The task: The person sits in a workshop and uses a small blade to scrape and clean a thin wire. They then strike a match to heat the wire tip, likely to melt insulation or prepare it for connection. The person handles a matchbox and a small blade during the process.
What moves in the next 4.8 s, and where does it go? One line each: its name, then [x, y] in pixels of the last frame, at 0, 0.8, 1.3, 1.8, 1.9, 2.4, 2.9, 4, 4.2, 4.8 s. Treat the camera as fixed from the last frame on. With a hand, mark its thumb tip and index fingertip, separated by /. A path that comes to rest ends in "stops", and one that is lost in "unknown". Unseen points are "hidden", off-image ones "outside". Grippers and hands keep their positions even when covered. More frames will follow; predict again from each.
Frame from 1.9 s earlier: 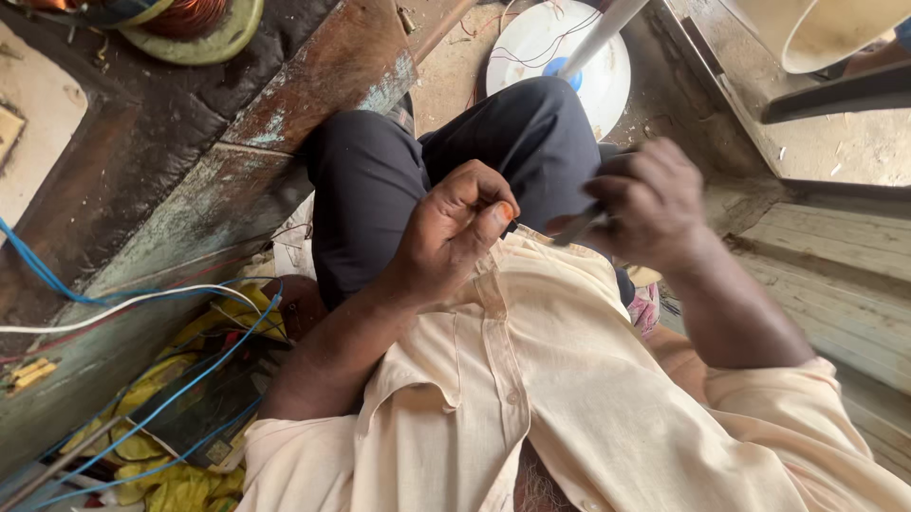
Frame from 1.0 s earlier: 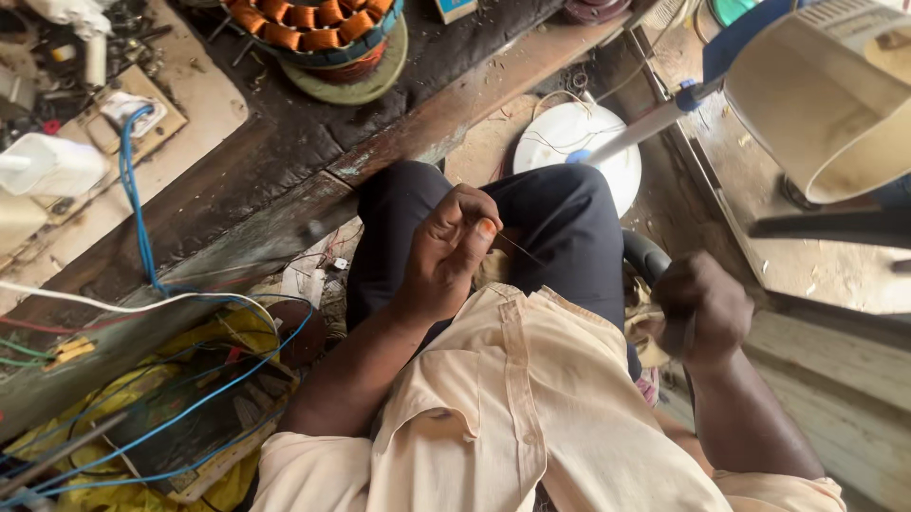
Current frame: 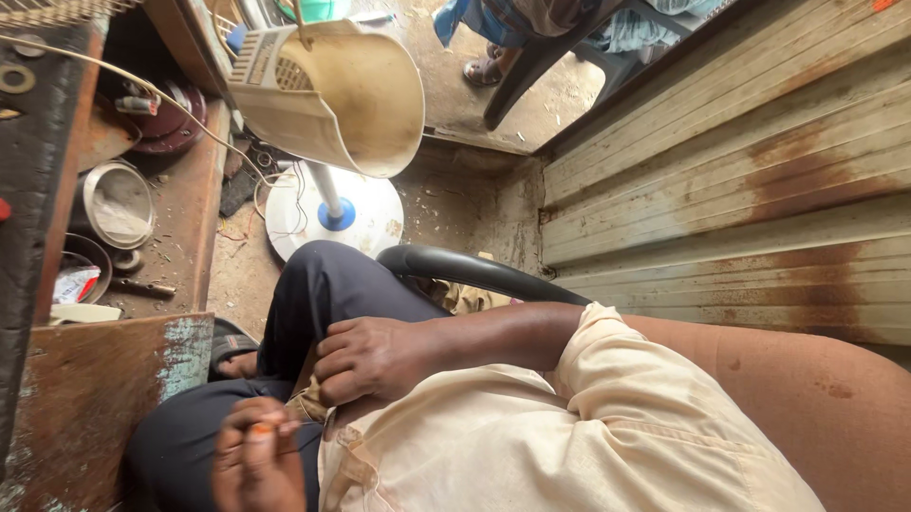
small flat metal blade: [329, 418] [317, 436] [312, 376] [284, 365] [281, 364] [264, 399] [274, 426] [343, 315] [325, 338] [375, 305]
thin copper wire strand: hidden hidden hidden hidden hidden hidden hidden [343, 328] [331, 338] [334, 367]
left hand: [258, 435]/[265, 421] [190, 430]/[204, 430] [228, 384]/[253, 363] [254, 385]/[258, 376] [274, 373]/[257, 363] [273, 409]/[263, 393] [286, 422]/[269, 417] [295, 377]/[284, 375] [309, 370]/[297, 367] [292, 393]/[284, 394]
right hand: [338, 434]/[338, 397] [360, 435]/[319, 421] [332, 393]/[302, 357] [313, 378]/[283, 343] [301, 382]/[273, 347] [306, 404]/[275, 378] [313, 431]/[282, 409] [347, 325]/[325, 303] [339, 360]/[300, 324] [384, 293]/[359, 269]

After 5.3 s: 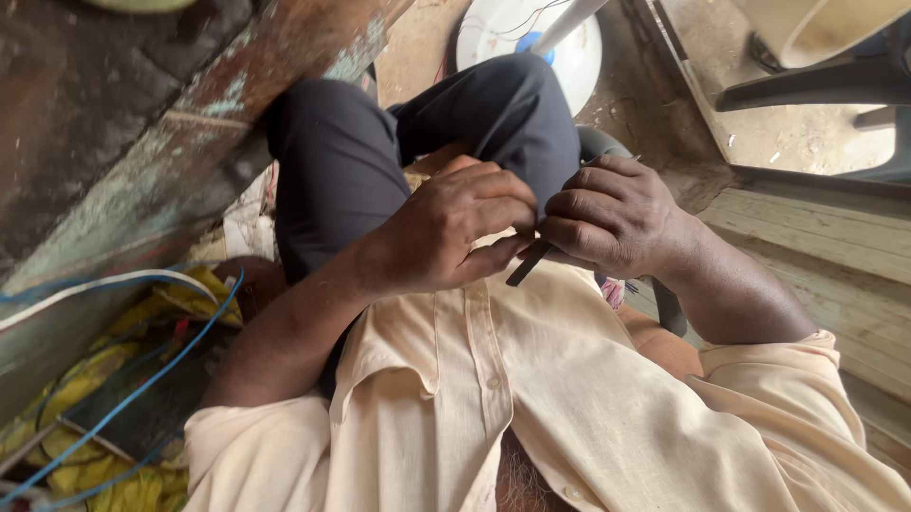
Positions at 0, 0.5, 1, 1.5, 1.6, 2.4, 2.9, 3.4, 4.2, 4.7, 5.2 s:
small flat metal blade: [532, 259] [645, 285] [538, 212] [513, 182] [502, 202] [523, 201] [525, 188] [560, 238] [540, 313] [564, 229] [534, 187]
thin copper wire strand: [537, 235] hidden hidden hidden hidden [498, 201] [480, 196] hidden hidden [523, 166] [542, 168]
left hand: [527, 257]/[532, 230] [482, 209]/[480, 205] [497, 155]/[495, 157] [509, 196]/[502, 176] [502, 214]/[501, 185] [492, 223]/[489, 208] [470, 213]/[467, 204] [480, 284]/[491, 267] [446, 242]/[455, 237] [492, 172]/[485, 168] [509, 180]/[502, 171]
right hand: [526, 249]/[545, 222] [602, 277]/[632, 254] [545, 242]/[537, 207] [526, 215]/[525, 175] [515, 222]/[520, 186] [521, 246]/[514, 178] [527, 223]/[506, 164] [576, 256]/[581, 230] [533, 327]/[568, 303] [563, 244]/[548, 214] [551, 218]/[546, 160]

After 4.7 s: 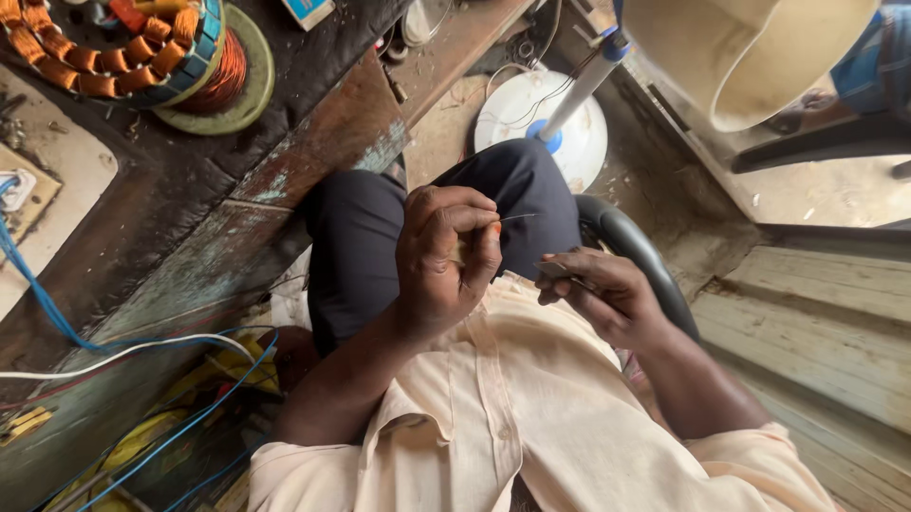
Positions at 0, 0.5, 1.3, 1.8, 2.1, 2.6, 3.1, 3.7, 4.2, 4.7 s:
small flat metal blade: [561, 273] [529, 238] [645, 214] [520, 249] [524, 249] [620, 224] [535, 291] [521, 267] [520, 269] [554, 251]
thin copper wire strand: [512, 218] [532, 220] [514, 225] [506, 228] [501, 229] [492, 231] [516, 242] hidden hidden [510, 246]
left hand: [489, 224]/[483, 220] [505, 230]/[497, 222] [487, 235]/[486, 228] [527, 265]/[522, 253] [511, 268]/[513, 258] [466, 241]/[462, 231] [470, 242]/[479, 236] [497, 259]/[495, 252] [499, 262]/[499, 252] [482, 249]/[479, 243]
right hand: [562, 287]/[544, 260] [545, 262]/[538, 216] [661, 230]/[659, 205] [520, 277]/[502, 224] [527, 270]/[499, 226] [618, 245]/[607, 197] [544, 320]/[537, 282] [533, 299]/[524, 259] [533, 297]/[520, 259] [562, 277]/[564, 241]

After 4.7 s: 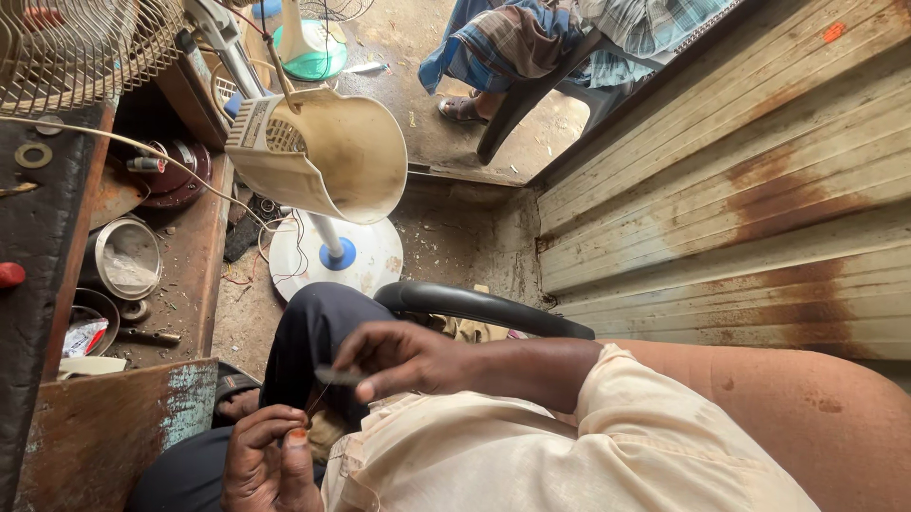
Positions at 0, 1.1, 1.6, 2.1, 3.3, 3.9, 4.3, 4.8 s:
small flat metal blade: [342, 377] [483, 250] hidden hidden hidden hidden [432, 274] [362, 417]
thin copper wire strand: [317, 400] hidden hidden hidden [302, 359] [313, 360] [300, 358] hidden
right hand: [365, 387]/[343, 361] [495, 243]/[475, 236] [397, 355]/[357, 353] [364, 382]/[334, 386] [658, 6]/[637, 31] [533, 198]/[530, 192] [438, 288]/[436, 277] [381, 425]/[360, 409]

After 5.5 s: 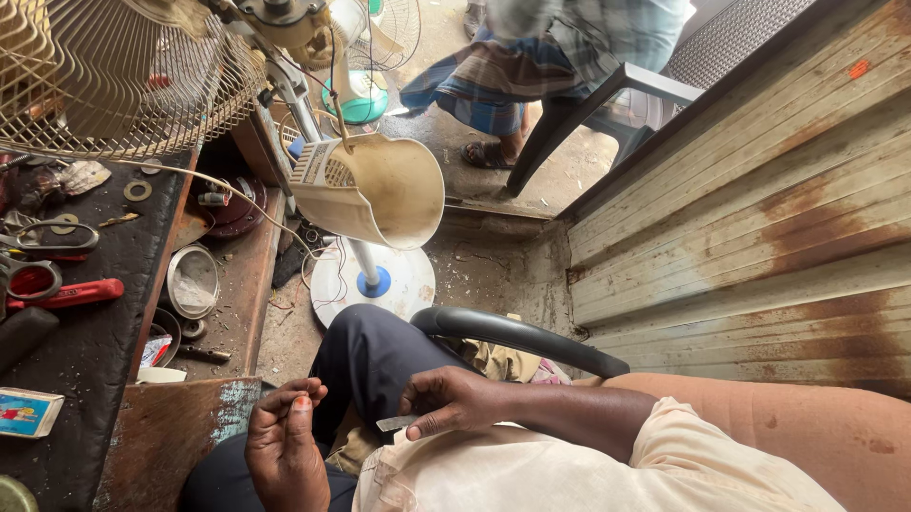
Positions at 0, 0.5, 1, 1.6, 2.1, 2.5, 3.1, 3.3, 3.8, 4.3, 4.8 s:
small flat metal blade: [399, 422] [424, 373] [391, 356] [424, 315] [469, 327] [441, 340] [483, 301] [497, 313] [461, 398] [505, 375] [473, 398]
thin copper wire strand: hidden hidden hidden [395, 336] [408, 348] [417, 357] [413, 367] [418, 371] [433, 380] [425, 388] [434, 383]
left hand: [301, 401]/[302, 395] [336, 371]/[330, 367] [379, 363]/[371, 360] [382, 363]/[380, 361] [385, 366]/[379, 363] [411, 376]/[407, 368] [400, 381]/[397, 378] [408, 391]/[403, 388] [421, 393]/[415, 392] [413, 399]/[408, 400] [414, 400]/[408, 399]
right hand: [414, 434]/[405, 419] [440, 395]/[424, 368] [407, 370]/[388, 343] [439, 328]/[425, 312] [462, 295]/[448, 293] [439, 344]/[418, 320] [475, 306]/[464, 284] [476, 326]/[480, 296] [448, 415]/[457, 374] [488, 407]/[490, 359] [459, 416]/[468, 374]

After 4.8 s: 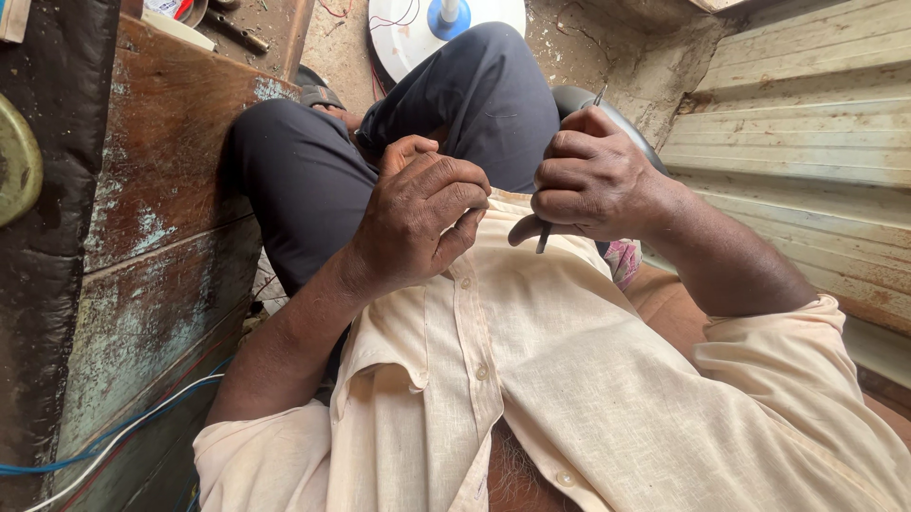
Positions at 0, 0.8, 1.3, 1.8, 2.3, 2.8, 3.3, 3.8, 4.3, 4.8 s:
small flat metal blade: [545, 233] [541, 229] [568, 225] [553, 228] [595, 147] [528, 201] [513, 187] [612, 138] [520, 183] [616, 142]
thin copper wire strand: [511, 199] [506, 201] [505, 203] [516, 206] [509, 184] [502, 170] [518, 180] [519, 174] [507, 197] [520, 213]
left hand: [483, 210]/[479, 207] [480, 212]/[476, 209] [478, 211]/[472, 199] [494, 211]/[486, 208] [466, 183]/[461, 183] [472, 171]/[467, 168] [485, 189]/[478, 187] [474, 194]/[467, 191] [482, 213]/[498, 206] [486, 219]/[484, 215]
right hand: [520, 246]/[553, 204] [518, 249]/[549, 205] [536, 249]/[567, 204] [522, 254]/[554, 210] [578, 183]/[566, 155] [542, 225]/[524, 180] [527, 211]/[514, 178] [613, 135]/[597, 122] [521, 206]/[498, 161] [603, 161]/[600, 120]

